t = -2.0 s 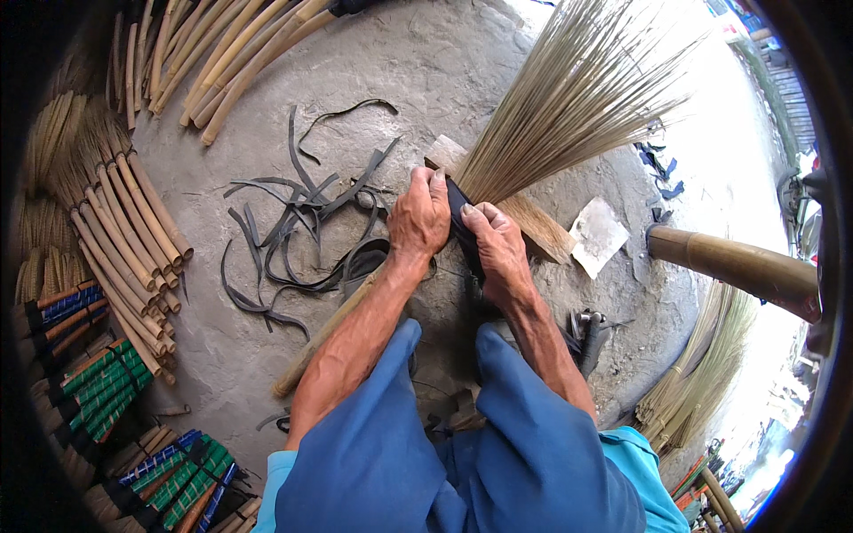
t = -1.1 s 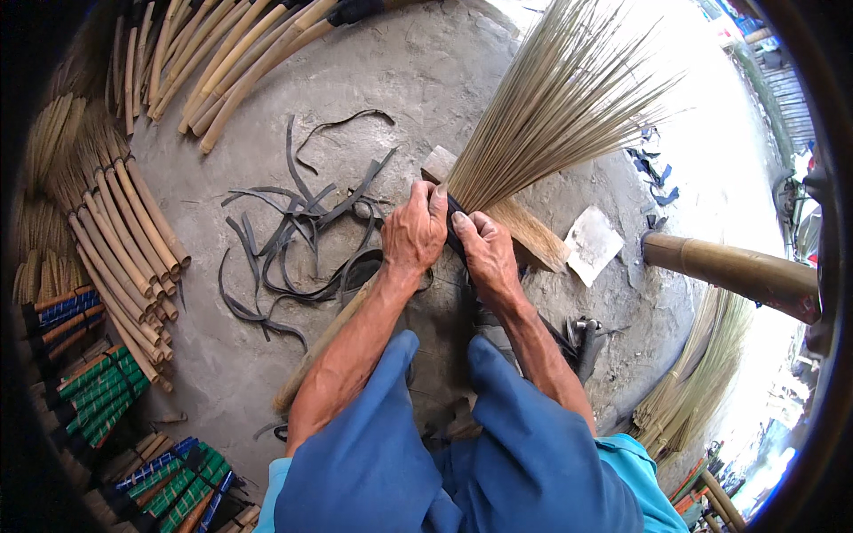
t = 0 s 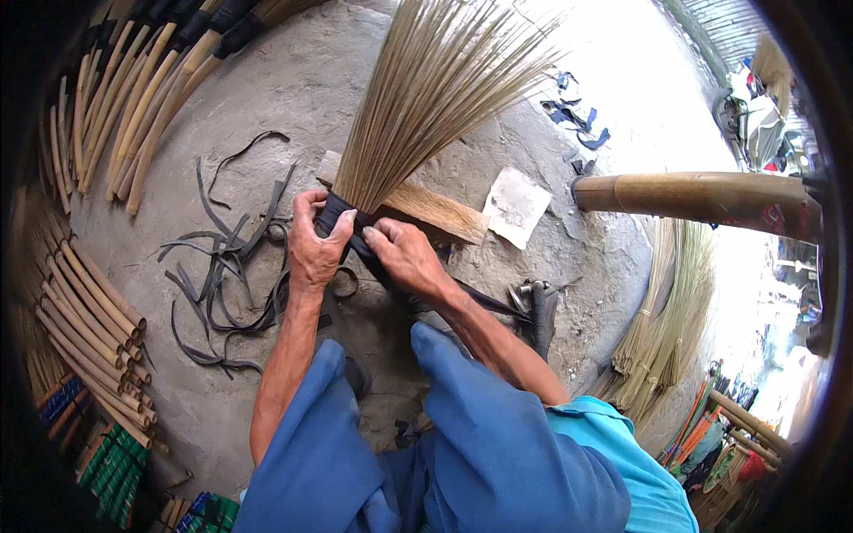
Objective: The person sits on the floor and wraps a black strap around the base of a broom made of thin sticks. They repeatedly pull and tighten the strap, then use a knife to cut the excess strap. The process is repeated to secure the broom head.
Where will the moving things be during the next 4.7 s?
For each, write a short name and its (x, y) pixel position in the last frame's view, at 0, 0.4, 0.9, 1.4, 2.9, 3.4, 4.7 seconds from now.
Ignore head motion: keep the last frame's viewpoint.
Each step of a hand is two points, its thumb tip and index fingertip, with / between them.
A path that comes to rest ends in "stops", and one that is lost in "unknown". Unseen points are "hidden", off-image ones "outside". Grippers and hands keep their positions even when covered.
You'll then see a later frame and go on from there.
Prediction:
stick broom with bamboo handle: (360, 184) (361, 185) (364, 186) (365, 189) (374, 176) stops
wide black fabric strap: (356, 237) (361, 243) (361, 244) (363, 244) (358, 226) (338, 228) (375, 240)
dark-handled hammer: (544, 317) (544, 317) (544, 317) (544, 317) (544, 317) (544, 317) (491, 252)
left hand: (350, 211)/(327, 195) (353, 215)/(326, 197) (353, 218)/(325, 196) (356, 220)/(329, 197) (372, 224)/(351, 199) (359, 221)/(352, 205) (365, 211)/(356, 201)
right hand: (368, 233)/(377, 245) (510, 213)/(513, 210) (503, 217)/(506, 211) (531, 218)/(534, 219) (377, 219)/(382, 199) (357, 214)/(359, 196) (487, 287)/(498, 275)

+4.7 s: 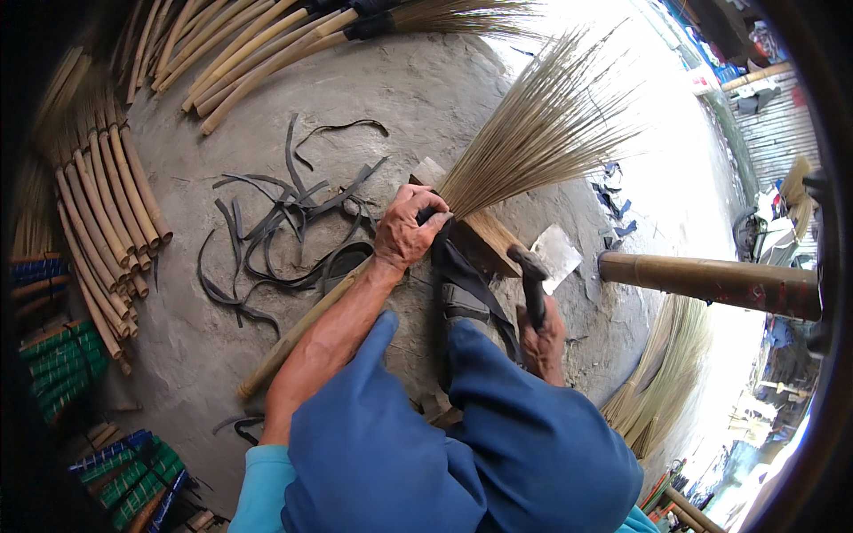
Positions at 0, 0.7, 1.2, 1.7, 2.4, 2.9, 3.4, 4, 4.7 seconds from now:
stick broom with bamboo handle: (467, 191) (467, 182) (466, 180) (467, 185) (465, 189) (464, 190) (453, 196) stops
wide black fabric strap: (445, 243) (442, 245) (442, 222) (438, 217) (440, 216) (441, 228) (428, 228) (430, 237) (430, 235)
dark-handled hammer: (532, 284) (469, 232) (470, 228) (456, 240) (480, 237) (543, 331) (576, 382) (604, 342) (604, 342)
white square card: (556, 256) (556, 256) (556, 256) (556, 256) (556, 256) (556, 256) (556, 256) (547, 258) (566, 283)
left hand: (447, 215)/(441, 205) (446, 212)/(441, 200) (455, 225)/(432, 189) (453, 223)/(431, 188) (451, 225)/(429, 187) (449, 228)/(428, 189) (438, 229)/(421, 189) stops
right hand: (520, 312)/(531, 306) (486, 264)/(495, 256) (486, 262)/(499, 256) (486, 270)/(494, 258) (488, 267)/(498, 253) (527, 351)/(530, 358) (542, 332)/(556, 318) (560, 261)/(579, 250) (572, 311)/(580, 306)

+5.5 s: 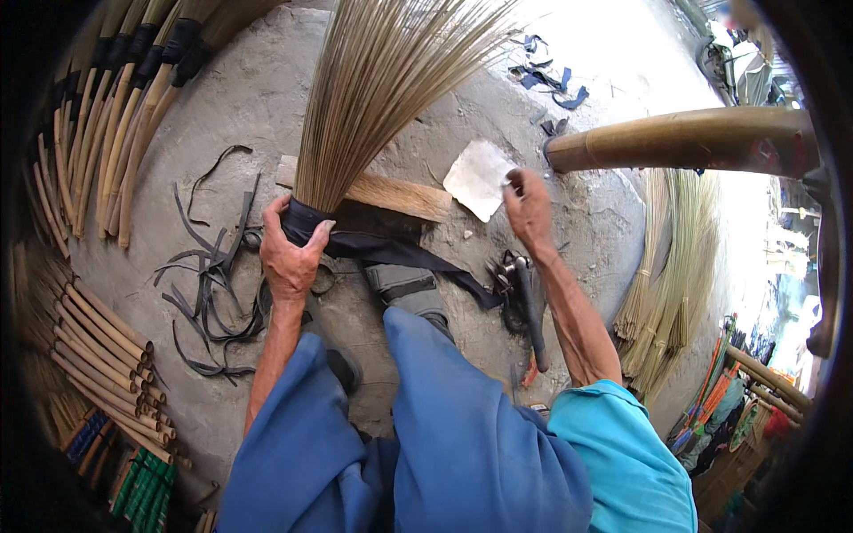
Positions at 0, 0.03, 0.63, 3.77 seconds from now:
right hand: (507, 187)/(513, 173) (498, 201)/(503, 185) (473, 243)/(475, 230) (517, 426)/(521, 427)

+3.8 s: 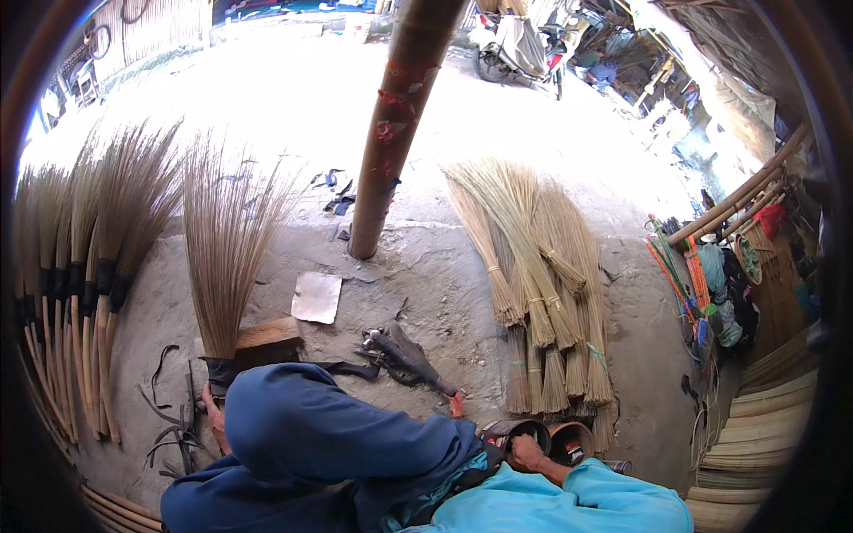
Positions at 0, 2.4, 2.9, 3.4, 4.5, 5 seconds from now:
handful of small nails: hidden hidden (528, 421) (398, 332) (318, 299) (318, 299)
right hand: (510, 456)/(515, 453) (510, 443)/(517, 442) (526, 419)/(522, 419) (399, 322)/(397, 321) (342, 282)/(344, 281) (303, 341)/(289, 312)

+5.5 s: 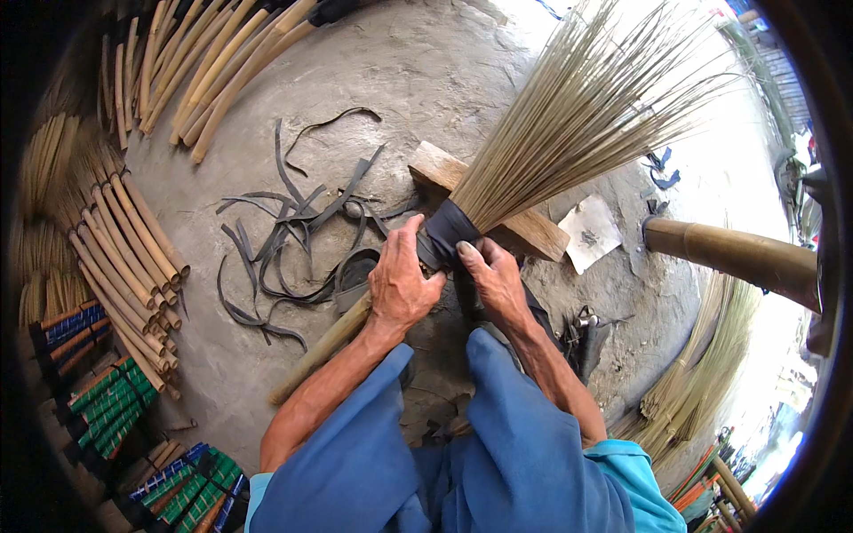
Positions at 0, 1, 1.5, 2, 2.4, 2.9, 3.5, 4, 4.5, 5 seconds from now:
stick broom with bamboo handle: (482, 200) (493, 200) (470, 171) (472, 170) (473, 173) (461, 166) (483, 178) (494, 186) stops
wide black fabric strap: (450, 235) (455, 246) (439, 221) (435, 232) (442, 224) (430, 215) (446, 232) (456, 239) (448, 230) (451, 242)
left hand: (442, 269)/(418, 214) (406, 235)/(400, 227) (432, 254)/(406, 201) (397, 241)/(396, 222) (400, 249)/(396, 240) (411, 251)/(386, 205) (432, 256)/(414, 212) (413, 260)/(411, 248) (423, 261)/(405, 232) (424, 263)/(407, 251)
right hand: (460, 248)/(468, 257) (477, 250)/(468, 268) (453, 215)/(450, 239) (458, 253)/(455, 262) (477, 235)/(472, 242) (452, 217)/(457, 227) (464, 251)/(457, 258) (487, 259)/(485, 263) (464, 239)/(482, 260) (472, 248)/(456, 255)

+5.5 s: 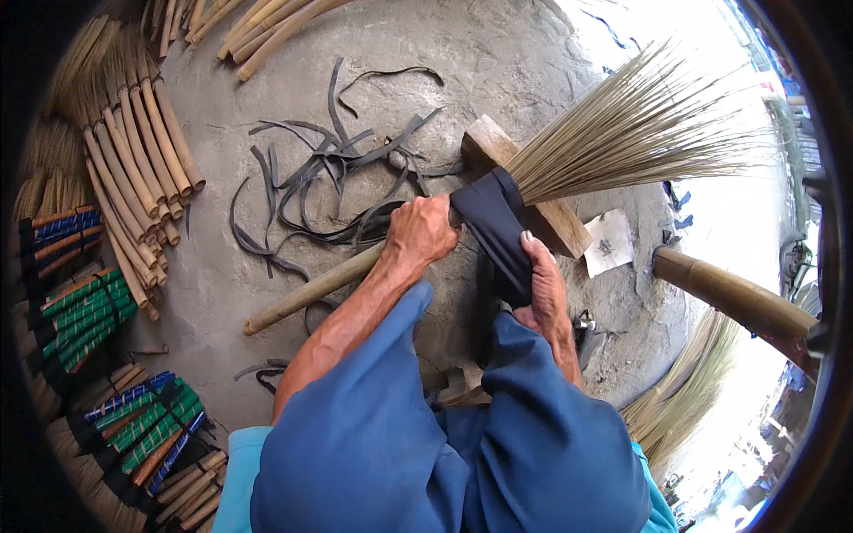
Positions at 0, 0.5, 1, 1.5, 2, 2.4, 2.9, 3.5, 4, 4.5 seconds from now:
stick broom with bamboo handle: (536, 173) (528, 151) (533, 156) (538, 158) (513, 134) (521, 143) (528, 145) (542, 168) (542, 158) (534, 153)
wide black fabric strap: (493, 220) (486, 188) (489, 196) (493, 205) (474, 175) (479, 186) (485, 181) (494, 193) (496, 199) (489, 183)
left hand: (448, 224)/(438, 213) (472, 218)/(448, 171) (474, 215)/(458, 163) (454, 220)/(461, 207) (447, 203)/(437, 173) (452, 210)/(440, 181) (453, 208)/(447, 177) (462, 231)/(447, 217) (469, 225)/(451, 207) (460, 218)/(443, 175)
right hand: (526, 234)/(508, 236) (498, 203)/(501, 229) (504, 212)/(497, 229) (519, 219)/(513, 222) (487, 187)/(490, 197) (506, 186)/(496, 197) (502, 197)/(500, 204) (492, 201)/(501, 227) (510, 222)/(502, 237) (504, 202)/(509, 210)

